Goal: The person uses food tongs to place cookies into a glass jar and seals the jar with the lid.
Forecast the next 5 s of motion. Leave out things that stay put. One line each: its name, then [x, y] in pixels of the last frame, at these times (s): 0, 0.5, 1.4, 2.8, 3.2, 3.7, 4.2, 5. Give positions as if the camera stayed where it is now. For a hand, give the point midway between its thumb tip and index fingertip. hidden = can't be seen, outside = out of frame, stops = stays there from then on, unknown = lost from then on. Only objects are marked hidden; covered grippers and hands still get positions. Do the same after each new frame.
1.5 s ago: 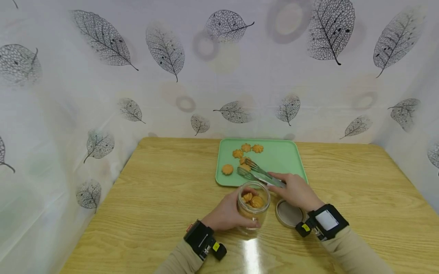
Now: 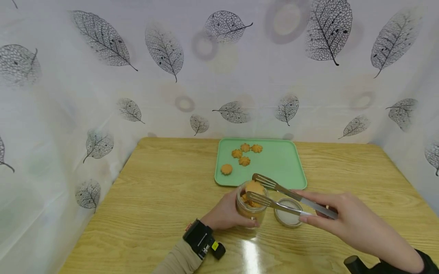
metal food tongs: [288, 201] [287, 205] [282, 170] [260, 165] [266, 172] [276, 176] [290, 176] [286, 203]
golden flower-shaped cookie: [244, 161] [244, 161] [244, 161] [245, 160] [250, 166] [258, 167] [262, 163] [254, 191]
right hand: [298, 204] [297, 208] [289, 175] [264, 169] [271, 175] [281, 179] [297, 180] [295, 205]

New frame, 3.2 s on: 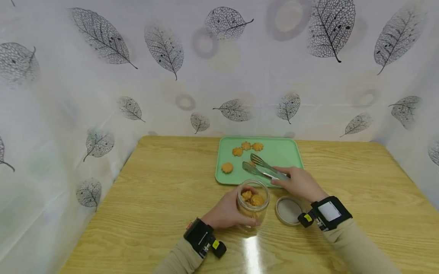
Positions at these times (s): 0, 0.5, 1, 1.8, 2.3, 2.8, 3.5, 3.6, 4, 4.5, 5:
metal food tongs: [267, 170] [277, 174] [291, 175] [287, 202] [286, 187] [259, 164] [245, 170] [245, 170] [245, 171] [268, 156] [300, 164]
golden flower-shaped cookie: [251, 164] [259, 166] [263, 162] [255, 190] hidden hidden hidden hidden hidden hidden hidden
round golden cookie: [228, 167] [228, 167] [228, 167] [228, 167] [228, 167] [228, 167] [228, 167] [228, 167] [228, 166] [247, 146] [265, 150]
right hand: [272, 174] [282, 178] [298, 179] [296, 204] [294, 190] [265, 169] [252, 174] [251, 174] [251, 175] [275, 160] [308, 169]

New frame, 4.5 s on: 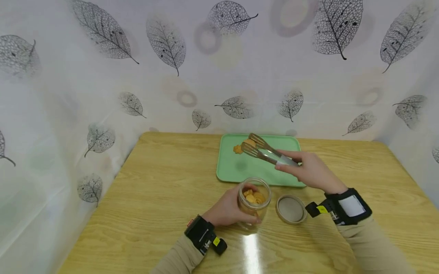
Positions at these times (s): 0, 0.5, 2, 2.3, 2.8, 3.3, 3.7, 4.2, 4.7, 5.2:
metal food tongs: [270, 154] [303, 162] [296, 189] [296, 155] [278, 145] [273, 147] [273, 148] [278, 156] [297, 159] [301, 176]
round golden cookie: [249, 144] [268, 148] hidden hidden hidden hidden hidden hidden hidden hidden
golden flower-shaped cookie: [259, 144] [259, 144] [259, 144] [259, 144] [259, 144] [259, 144] [260, 143] [266, 150] [279, 148] [268, 161]
right hand: [277, 158] [311, 167] [305, 190] [303, 160] [284, 149] [277, 151] [277, 153] [283, 160] [305, 165] [308, 181]

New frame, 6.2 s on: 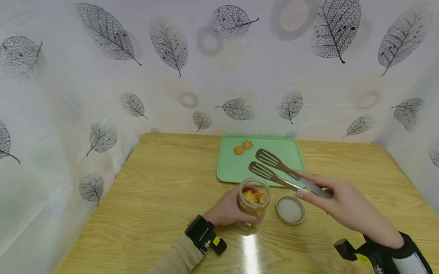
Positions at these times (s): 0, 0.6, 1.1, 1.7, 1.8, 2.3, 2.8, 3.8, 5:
metal food tongs: [289, 177] [258, 148] [251, 151] [258, 159] [260, 162] [271, 175] [280, 170] [286, 200] [290, 170]
golden flower-shaped cookie: [239, 150] [239, 150] [239, 150] [244, 156] [246, 158] [256, 168] [261, 160] [255, 188] hidden
right hand: [297, 182] [264, 152] [256, 155] [263, 164] [266, 166] [276, 178] [286, 174] [296, 203] [297, 176]

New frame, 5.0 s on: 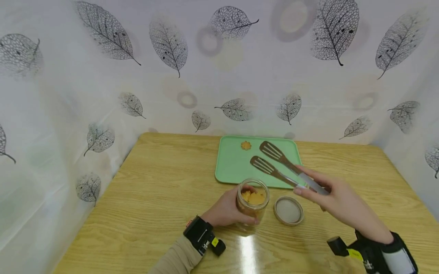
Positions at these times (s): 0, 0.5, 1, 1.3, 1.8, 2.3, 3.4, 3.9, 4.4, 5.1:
metal food tongs: [289, 171] [268, 141] [259, 149] [260, 152] [271, 170] [288, 174] [289, 191] [338, 179] [334, 184] [336, 191]
golden flower-shaped cookie: [246, 145] [246, 145] [247, 144] [249, 147] [257, 163] [267, 163] [248, 189] stops
right hand: [296, 177] [272, 146] [263, 153] [264, 157] [276, 174] [294, 180] [298, 193] [345, 185] [339, 190] [337, 191]

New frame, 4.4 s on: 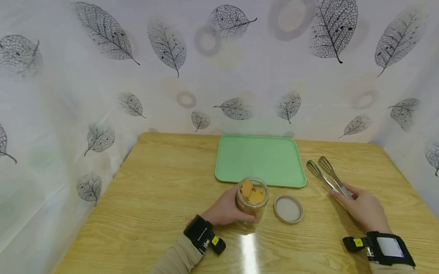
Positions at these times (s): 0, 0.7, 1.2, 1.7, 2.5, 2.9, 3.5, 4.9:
metal food tongs: [333, 183] [335, 189] [337, 194] stops
round jar lid: [288, 209] [288, 209] [288, 209] [284, 207] [258, 185] [253, 189] stops
right hand: [339, 189] [337, 189] [286, 200] [277, 206] [254, 183] [251, 187] stops

